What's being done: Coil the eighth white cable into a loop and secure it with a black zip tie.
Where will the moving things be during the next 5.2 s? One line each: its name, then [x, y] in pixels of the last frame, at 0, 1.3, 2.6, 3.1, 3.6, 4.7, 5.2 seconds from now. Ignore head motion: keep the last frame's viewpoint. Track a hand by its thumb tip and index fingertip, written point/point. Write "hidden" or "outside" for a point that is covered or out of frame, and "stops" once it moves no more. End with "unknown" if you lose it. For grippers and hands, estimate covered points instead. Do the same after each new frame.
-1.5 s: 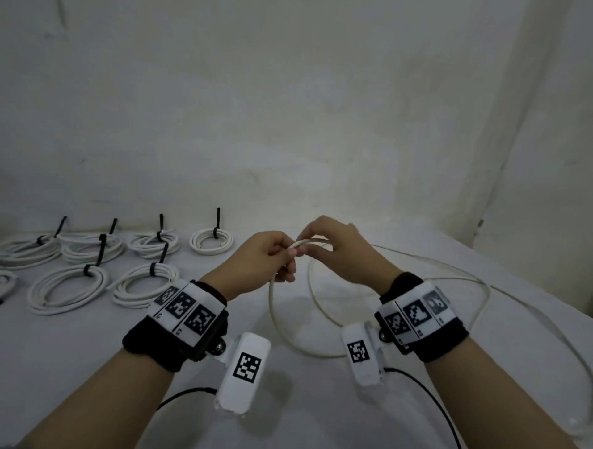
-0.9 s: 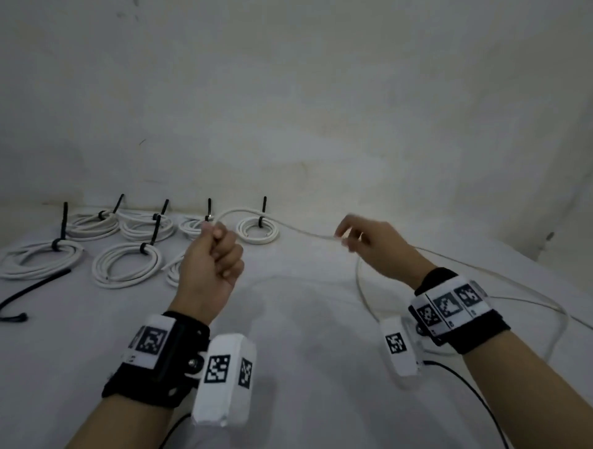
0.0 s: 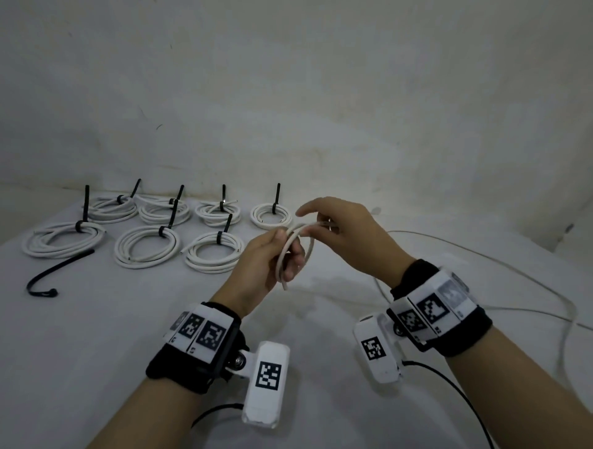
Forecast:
long white cable: [304, 228] [285, 201] [288, 208] [288, 191] [264, 222] [309, 280] [306, 270]
left hand: [282, 229]/[297, 249] [226, 203]/[232, 209] [221, 205]/[230, 221] [216, 203]/[227, 220] [206, 202]/[220, 217] [281, 229]/[295, 256] [302, 253]/[299, 250]
right hand: [299, 227]/[298, 219] [349, 229]/[345, 228] [385, 237]/[389, 248] [368, 238]/[366, 242] [336, 259]/[307, 249] [292, 246]/[302, 242] [300, 235]/[298, 235]

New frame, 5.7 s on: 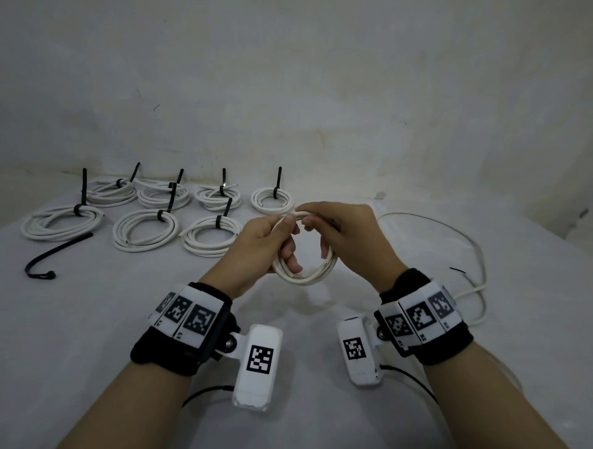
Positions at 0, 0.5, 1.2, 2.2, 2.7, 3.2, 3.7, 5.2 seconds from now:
long white cable: [306, 252] [309, 251] [309, 247] [328, 233] [302, 258] [302, 259] [310, 258] [259, 220]
left hand: [292, 212]/[299, 235] [291, 207]/[301, 241] [278, 198]/[287, 234] [302, 246]/[311, 234] [281, 211]/[296, 234] [297, 209]/[305, 235] [301, 206]/[306, 238] [219, 186]/[233, 208]
right hand: [307, 215]/[296, 211] [312, 215]/[301, 208] [326, 197]/[322, 230] [371, 200]/[358, 228] [320, 215]/[320, 243] [296, 231]/[308, 206] [300, 229]/[316, 220] [320, 281]/[296, 263]

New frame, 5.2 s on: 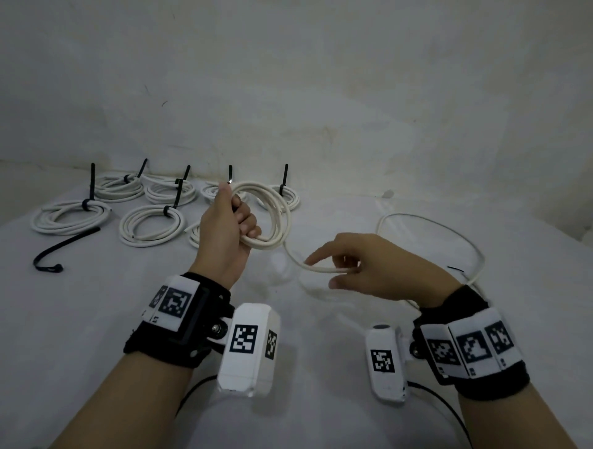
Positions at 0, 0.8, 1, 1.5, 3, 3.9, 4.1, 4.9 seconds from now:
long white cable: [264, 218] [328, 274] [327, 273] [320, 264] [342, 223] [331, 238] [325, 242] [305, 261]
left hand: [224, 182]/[238, 204] [310, 214]/[310, 254] [306, 202]/[309, 249] [314, 228]/[311, 223] [326, 261]/[333, 256] [297, 220]/[320, 233] [302, 233]/[317, 235] [303, 205]/[315, 229]
right hand: [324, 280]/[301, 262] [306, 241]/[330, 230] [309, 233]/[330, 226] [321, 233]/[309, 231] [404, 183]/[380, 222] [374, 194]/[362, 231] [366, 196]/[356, 231] [329, 208]/[321, 244]

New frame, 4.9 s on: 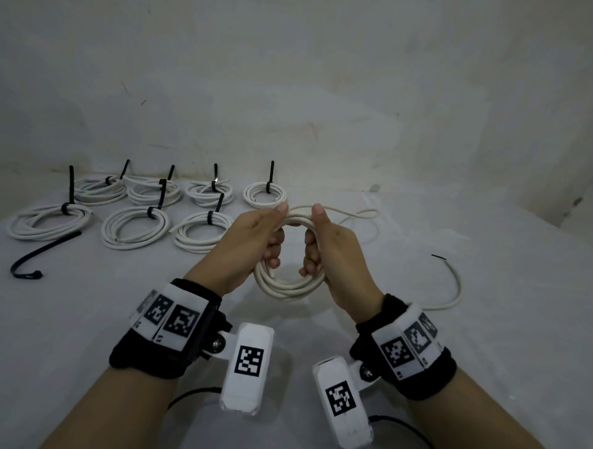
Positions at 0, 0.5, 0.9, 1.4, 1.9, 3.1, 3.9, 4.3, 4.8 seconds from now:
long white cable: [291, 256] [294, 259] [300, 257] [252, 216] [260, 221] [307, 248] [292, 233] [297, 231] [316, 197]
left hand: [287, 201]/[299, 225] [294, 211]/[289, 234] [296, 202]/[287, 234] [210, 178]/[220, 206] [226, 184]/[238, 207] [300, 216]/[289, 230] [266, 186]/[271, 213] [232, 174]/[287, 216] [327, 267]/[327, 270]
right hand: [313, 203]/[306, 239] [293, 238]/[308, 216] [303, 221]/[307, 216] [348, 227]/[342, 222] [310, 269]/[286, 274] [292, 196]/[287, 192] [298, 206]/[289, 197] [302, 167]/[322, 206] [342, 134]/[348, 183]

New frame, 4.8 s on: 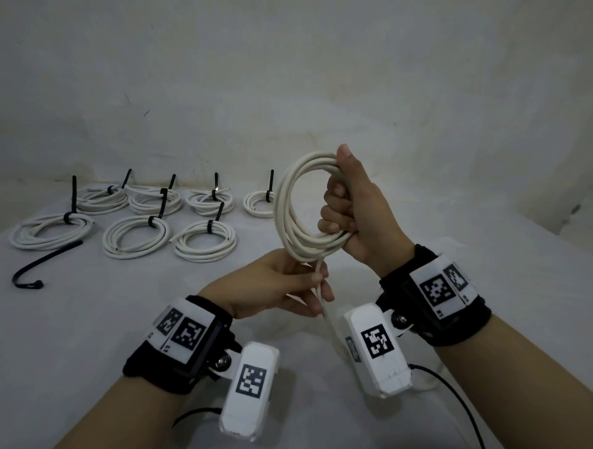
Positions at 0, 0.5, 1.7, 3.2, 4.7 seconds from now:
long white cable: [314, 206] [315, 207] [333, 234] [283, 255] [295, 251]
left hand: [326, 276]/[326, 279] [300, 249]/[309, 246] [294, 236]/[294, 230] [260, 199]/[264, 231] [239, 193]/[271, 236]
right hand: [339, 145]/[345, 193] [354, 153]/[351, 200] [374, 197]/[363, 232] [313, 217]/[311, 207] [310, 232]/[300, 210]

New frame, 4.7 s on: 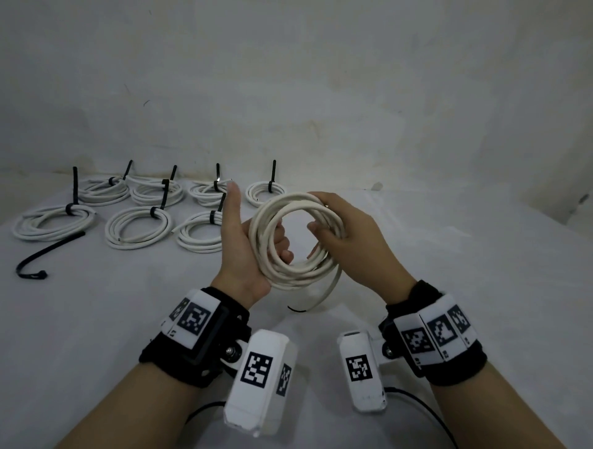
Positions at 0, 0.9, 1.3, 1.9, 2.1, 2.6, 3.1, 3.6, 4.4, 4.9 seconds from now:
long white cable: [296, 241] [303, 252] [312, 264] [282, 226] [276, 228] [279, 225] [290, 219] [282, 206] [283, 226] [292, 232]
left hand: [239, 182]/[272, 225] [299, 200]/[287, 228] [321, 213]/[295, 239] [243, 178]/[244, 217] [237, 183]/[243, 220] [246, 185]/[253, 216] [249, 185]/[260, 217] [235, 182]/[255, 214] [260, 184]/[275, 178] [272, 188]/[286, 181]
right hand: [312, 221]/[301, 200] [330, 191]/[337, 215] [355, 174]/[354, 198] [319, 219]/[315, 217] [316, 229]/[315, 223] [307, 227]/[313, 227] [311, 231]/[315, 224] [304, 180]/[291, 193] [321, 191]/[301, 217] [331, 202]/[325, 210]

